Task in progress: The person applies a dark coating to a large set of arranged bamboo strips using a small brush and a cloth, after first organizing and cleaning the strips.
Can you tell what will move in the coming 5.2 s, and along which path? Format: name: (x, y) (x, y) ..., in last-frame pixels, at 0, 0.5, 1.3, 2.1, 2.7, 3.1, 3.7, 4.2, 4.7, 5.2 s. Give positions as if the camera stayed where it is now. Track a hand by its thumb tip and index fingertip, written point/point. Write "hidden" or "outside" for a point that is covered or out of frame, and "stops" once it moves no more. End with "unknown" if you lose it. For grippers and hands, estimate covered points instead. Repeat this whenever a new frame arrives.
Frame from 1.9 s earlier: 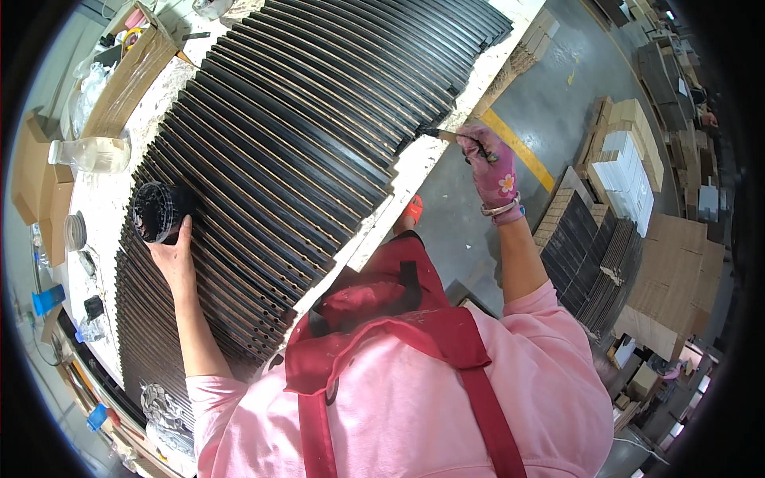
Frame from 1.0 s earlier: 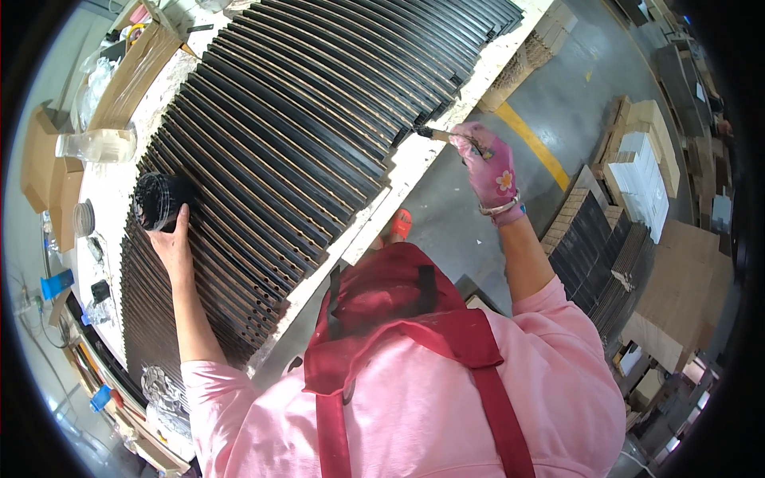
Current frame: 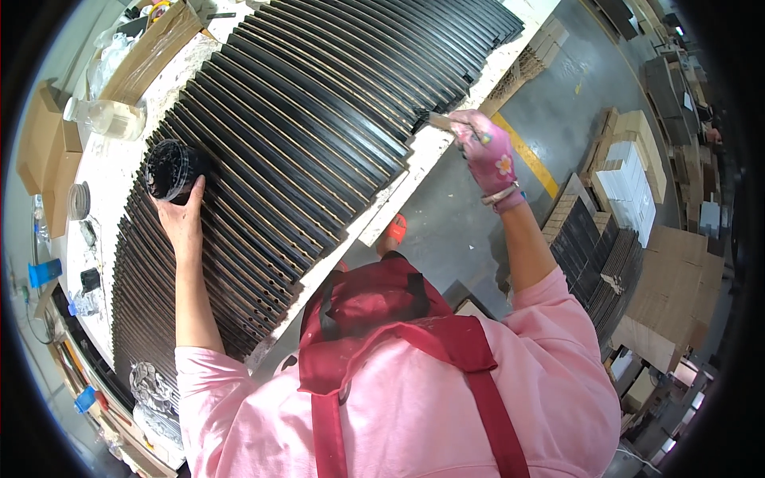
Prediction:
round jar of black coating: (174, 171) (175, 171) (174, 171) (180, 165) (137, 246) (145, 288) stops
small wooden-handled brush: (442, 122) (434, 123) (435, 118) (463, 168) (467, 174) (446, 177) (399, 204) (398, 197) (412, 196) (391, 209)
left hand: (200, 177)/(159, 173) (200, 176)/(159, 173) (202, 177)/(160, 175) (204, 174)/(160, 167) (157, 254)/(123, 247) (160, 291)/(140, 289) (159, 289)/(140, 284) stops
right hand: (460, 125)/(453, 119) (449, 127)/(445, 122) (449, 123)/(447, 116) (471, 181)/(468, 172) (471, 185)/(469, 180) (451, 192)/(449, 186) (411, 215)/(407, 210) (410, 205)/(407, 201) (421, 207)/(415, 200) (401, 216)/(397, 207)

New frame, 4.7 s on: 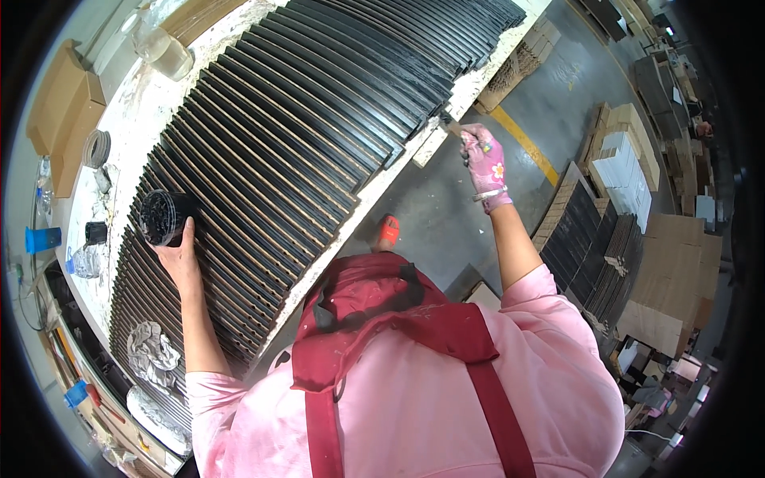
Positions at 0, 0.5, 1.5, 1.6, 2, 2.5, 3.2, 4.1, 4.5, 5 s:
small wooden-handled brush: (455, 129) (439, 138) (439, 137) (438, 139) (446, 145) (441, 146) (436, 139) (446, 131) (449, 127) (441, 177)
left hand: (188, 220)/(157, 221) (191, 219)/(153, 222) (190, 218)/(158, 219) (190, 219)/(158, 220) (191, 220)/(156, 222) (187, 219)/(159, 218) (186, 219)/(161, 218) (188, 217)/(159, 218) (190, 217)/(154, 222) (196, 210)/(159, 205)
right hand: (463, 137)/(457, 133) (449, 143)/(443, 138) (447, 138)/(442, 135) (446, 138)/(442, 136) (454, 149)/(449, 146) (450, 151)/(444, 149) (440, 149)/(440, 145) (454, 138)/(451, 134) (457, 134)/(455, 130) (447, 187)/(446, 179)

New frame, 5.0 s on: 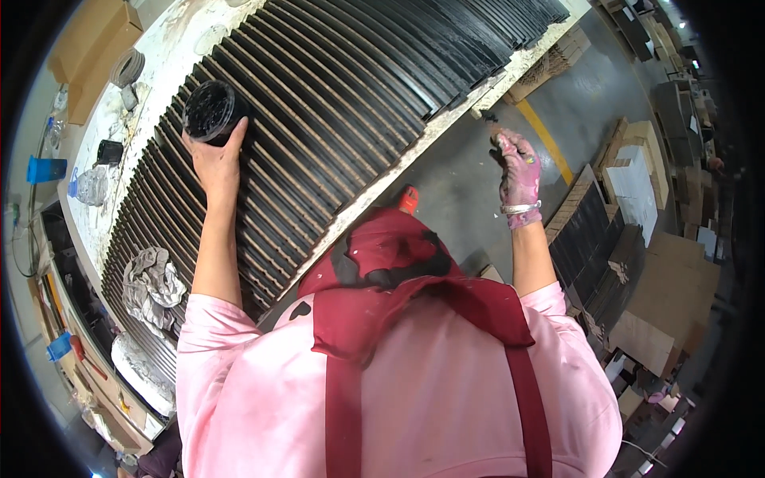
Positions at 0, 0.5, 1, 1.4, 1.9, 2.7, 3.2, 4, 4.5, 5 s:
round jar of black coating: (215, 114) (216, 110) (163, 183) (171, 196) (170, 194) (181, 206) (179, 217) (188, 227) stops
small wooden-handled brush: (495, 129) (476, 161) (454, 155) (399, 205) (400, 200) (421, 113) (350, 51) outside outside outside
left hand: (244, 119)/(197, 115) (245, 121)/(203, 107) (188, 194)/(152, 184) (195, 210)/(166, 197) (194, 209)/(163, 196) (203, 220)/(166, 200) (201, 230)/(176, 217) (211, 237)/(181, 224) stops
right hand: (500, 138)/(499, 132) (481, 168)/(477, 164) (462, 163)/(457, 158) (407, 211)/(408, 210) (410, 207)/(410, 203) (429, 121)/(428, 112) (363, 51)/(361, 55) outside outside outside

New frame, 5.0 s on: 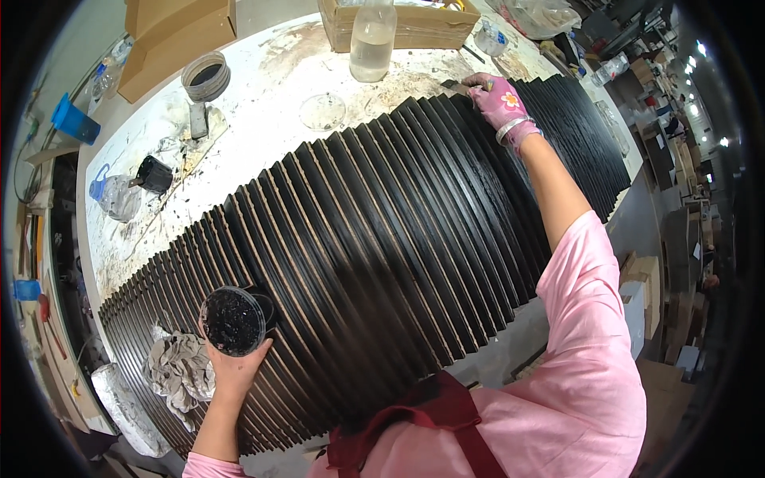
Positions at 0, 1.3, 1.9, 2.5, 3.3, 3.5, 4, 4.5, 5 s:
round jar of black coating: (238, 320) (241, 318) (247, 316) (256, 309) (251, 296) (243, 298) stops
small wooden-handled brush: (463, 90) (420, 101) (397, 96) (352, 164) (526, 348) (492, 369) (449, 373) (454, 365) (452, 357)
left hand: (267, 344)/(220, 308) (273, 341)/(222, 301) (278, 337)/(225, 296) (281, 334)/(230, 289) (277, 327)/(230, 277) stops
right hand: (468, 91)/(465, 86) (431, 100)/(427, 96) (404, 97)/(404, 93) (365, 168)/(362, 166) (525, 364)/(525, 353) (493, 380)/(491, 371) (461, 378)/(448, 369) (464, 373)/(463, 362) (468, 363)/(466, 353)

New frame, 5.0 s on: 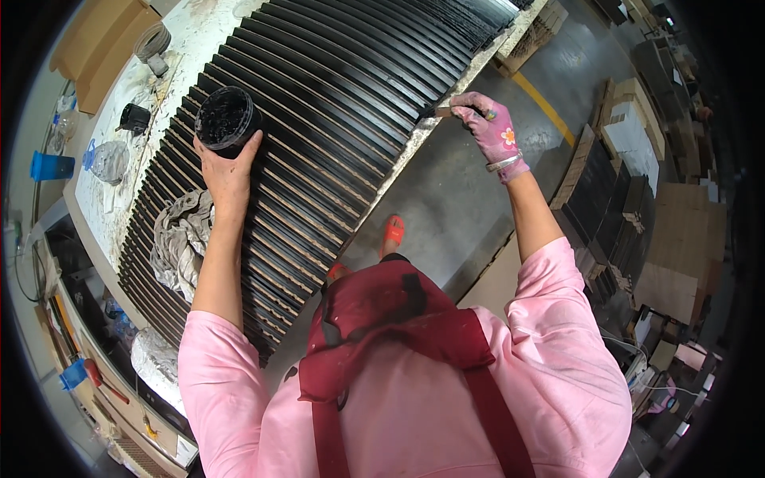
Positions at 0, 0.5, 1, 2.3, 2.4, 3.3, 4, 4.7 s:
round jar of black coating: (229, 121) (230, 120) (230, 119) (153, 260) (162, 247) (164, 231) (170, 230) (145, 259)
small wooden-handled brush: (443, 112) (452, 111) (450, 136) (437, 208) (434, 213) (372, 240) (370, 226) (380, 258)
left hand: (259, 133)/(212, 122) (260, 133)/(215, 121) (261, 131)/(214, 121) (169, 278)/(152, 255) (181, 267)/(162, 245) (187, 246)/(161, 232) (193, 248)/(164, 228) (159, 267)/(142, 239)
right hand: (461, 111)/(454, 104) (467, 110)/(460, 104) (461, 137)/(456, 133) (448, 208)/(444, 201) (445, 213)/(441, 207) (387, 238)/(386, 228) (383, 227)/(385, 220) (390, 261)/(389, 252)

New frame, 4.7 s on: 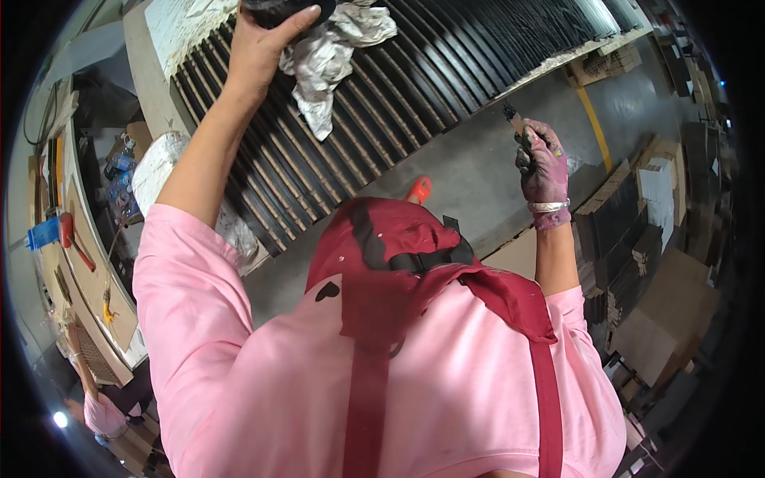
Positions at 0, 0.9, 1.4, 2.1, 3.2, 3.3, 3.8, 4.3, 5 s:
round jar of black coating: (285, 10) (261, 73) (259, 67) (273, 71) (276, 80) (276, 80) (278, 80) (280, 79) (273, 81)
small wooden-handled brush: (518, 124) (477, 161) (499, 172) (470, 64) outside outside outside outside outside
left hand: (307, 17)/outside (275, 95)/(250, 45) (273, 95)/(252, 57) (286, 105)/(249, 55) (286, 109)/(261, 63) unknown
right hand: (529, 127)/(525, 123) (489, 170)/(488, 163) (509, 179)/(509, 174) (478, 63)/(478, 59) outside outside outside outside outside

